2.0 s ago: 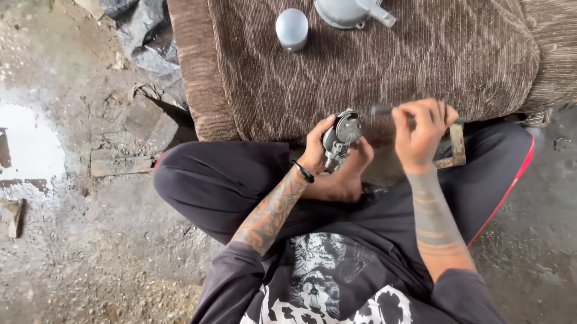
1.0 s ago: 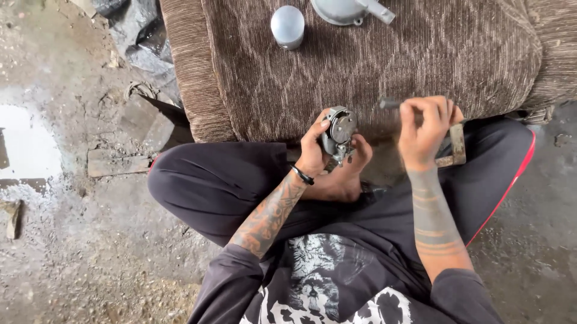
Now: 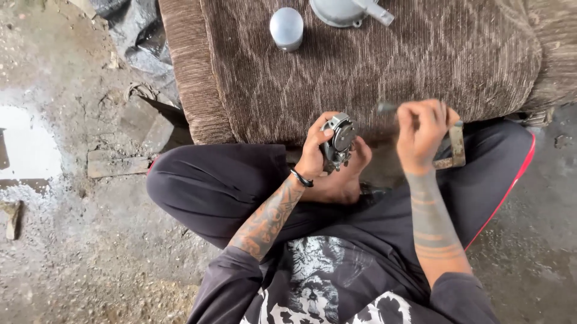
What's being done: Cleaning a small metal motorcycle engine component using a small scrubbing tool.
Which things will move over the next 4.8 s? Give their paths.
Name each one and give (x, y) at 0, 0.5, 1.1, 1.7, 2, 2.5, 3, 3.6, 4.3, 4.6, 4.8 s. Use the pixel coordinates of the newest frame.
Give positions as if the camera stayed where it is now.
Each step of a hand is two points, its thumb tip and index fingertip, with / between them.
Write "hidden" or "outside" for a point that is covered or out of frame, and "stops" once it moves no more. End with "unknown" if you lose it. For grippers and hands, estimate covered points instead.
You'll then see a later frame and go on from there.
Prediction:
small dark scrubbing brush: (413, 112) (393, 123) (410, 114) (389, 128) (394, 123) (380, 134) (380, 140) (377, 139) (386, 131) (372, 139) (375, 138)
left hand: (333, 130)/(347, 117) (335, 129)/(349, 117) (329, 128)/(348, 119) (327, 128)/(345, 115) (322, 126)/(339, 111) (325, 129)/(344, 115) (324, 128)/(341, 115) (320, 129)/(337, 116) (324, 127)/(342, 115) (334, 131)/(349, 116) (338, 134)/(355, 119)
right hand: (400, 105)/(402, 112) (374, 114)/(376, 120) (397, 105)/(398, 111) (373, 121)/(375, 128) (377, 116)/(381, 123) (358, 131)/(362, 140) (352, 141)/(357, 145) (351, 139)/(355, 144) (369, 124)/(371, 134) (346, 142)/(351, 144) (350, 144)/(354, 145)

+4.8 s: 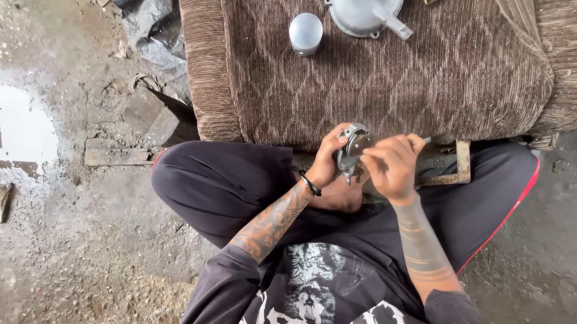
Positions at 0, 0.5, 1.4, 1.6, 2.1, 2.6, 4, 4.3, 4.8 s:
small metal engine component: (352, 149) (348, 147) (347, 144) (350, 143) (353, 148) (356, 151) (360, 132) (362, 135) (366, 136)
small dark scrubbing brush: (386, 148) (399, 140) (395, 139) (392, 144) (402, 142) (405, 140) stops
left hand: (349, 142)/(366, 128) (340, 136)/(358, 124) (339, 135)/(352, 120) (341, 137)/(351, 121) (352, 141)/(364, 130) (356, 144)/(367, 139) (362, 149)/(351, 127) (367, 153)/(353, 131) (370, 156)/(356, 135)
right hand: (361, 153)/(365, 154) (389, 132)/(391, 139) (377, 130)/(380, 137) (378, 132)/(377, 141) (383, 132)/(386, 135) (382, 136)/(387, 139) (395, 132)/(393, 139) (392, 135)/(391, 142) (396, 133)/(395, 138)

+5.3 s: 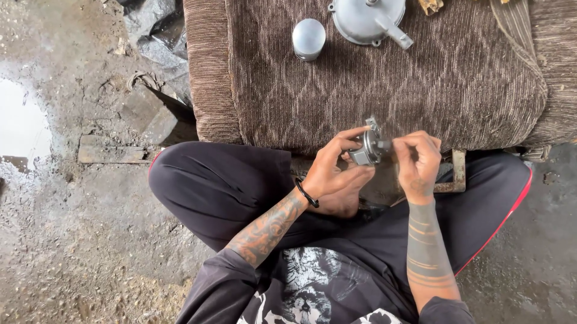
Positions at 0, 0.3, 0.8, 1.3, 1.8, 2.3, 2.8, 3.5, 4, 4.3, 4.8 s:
small metal engine component: (368, 146) (371, 149) (374, 151) (361, 146) (353, 150) (359, 163) (359, 163) (359, 160) stops
left hand: (372, 170)/(361, 147) (372, 172)/(364, 150) (372, 174)/(366, 152) (361, 165)/(354, 139) (338, 143)/(345, 125) (350, 152)/(363, 141) (358, 160)/(366, 146) (369, 168)/(370, 146) stops
right hand: (399, 137)/(392, 144) (401, 138)/(397, 143) (403, 131)/(401, 140) (399, 132)/(396, 140) (384, 143)/(382, 151) (395, 141)/(394, 149) (377, 146)/(379, 151) (392, 137)/(392, 145) (390, 139)/(392, 149) stops

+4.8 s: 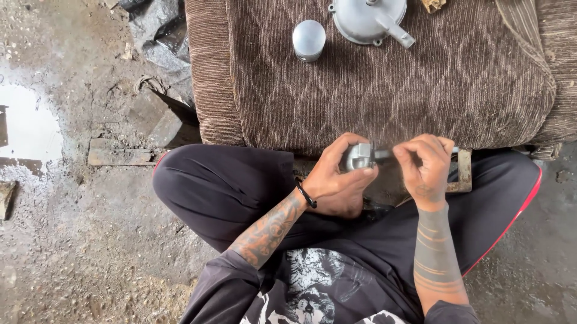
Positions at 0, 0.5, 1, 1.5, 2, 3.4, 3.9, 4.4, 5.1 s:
small metal engine component: (361, 157) (361, 157) (360, 160) (357, 155) (356, 152) (331, 132) (341, 137) (351, 150) (349, 158)
small dark scrubbing brush: (413, 152) (413, 151) (414, 151) (398, 162) (393, 164) (298, 275) (278, 262) (405, 135) (416, 137)
left hand: (371, 172)/(369, 145) (371, 173)/(370, 146) (365, 169)/(369, 145) (359, 161)/(363, 138) (364, 164)/(358, 136) (339, 136)/(324, 114) (349, 145)/(338, 119) (340, 139)/(353, 120) (338, 141)/(358, 131)
right hand: (394, 142)/(397, 153) (397, 140)/(400, 147) (396, 140)/(403, 149) (385, 149)/(390, 161) (387, 153)/(387, 170) (452, 163)/(446, 167) (425, 127)/(425, 125) (383, 134)/(386, 135) (385, 135)/(388, 140)

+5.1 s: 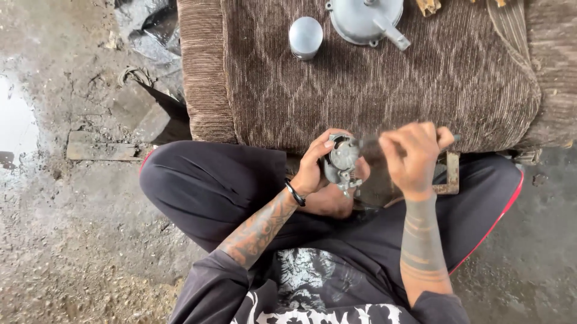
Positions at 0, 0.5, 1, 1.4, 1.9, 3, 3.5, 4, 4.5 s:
small metal engine component: (343, 160) (338, 161) (340, 164) (342, 164) (340, 167) (337, 168) (341, 176) stops
small dark scrubbing brush: (409, 141) (378, 158) (390, 155) (391, 150) (382, 154) (377, 159) (402, 150) (373, 163) (399, 151)
left hand: (332, 143)/(352, 133) (335, 141)/(354, 135) (336, 144)/(353, 141) (335, 144)/(353, 141) (338, 146)/(355, 142) (338, 139)/(354, 149) (347, 142)/(361, 152) (348, 142)/(356, 150) (344, 142)/(354, 151)
right hand: (380, 139)/(382, 144) (345, 159)/(349, 164) (357, 149)/(359, 155) (364, 143)/(366, 151) (351, 151)/(355, 157) (343, 163)/(350, 167) (366, 151)/(380, 156) (339, 169)/(350, 172) (368, 152)/(378, 158)

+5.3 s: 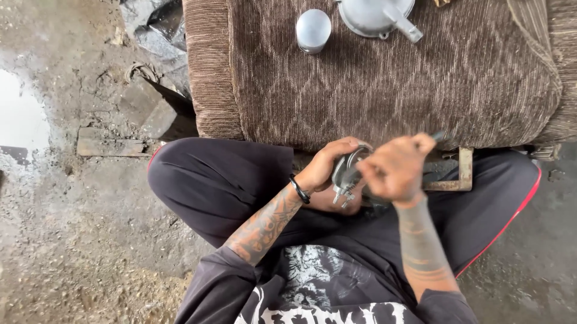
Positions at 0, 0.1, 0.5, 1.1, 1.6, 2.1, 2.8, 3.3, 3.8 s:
small dark scrubbing brush: (395, 157) (412, 144) (399, 157) (408, 151) (405, 150) (399, 158) (391, 160) (417, 142) (393, 158)
right hand: (359, 160)/(370, 168) (381, 140)/(393, 150) (363, 160)/(373, 167) (375, 149)/(386, 158) (374, 150)/(385, 159) (361, 163)/(375, 167) (354, 170)/(370, 170) (387, 145)/(404, 148) (359, 170)/(374, 169)

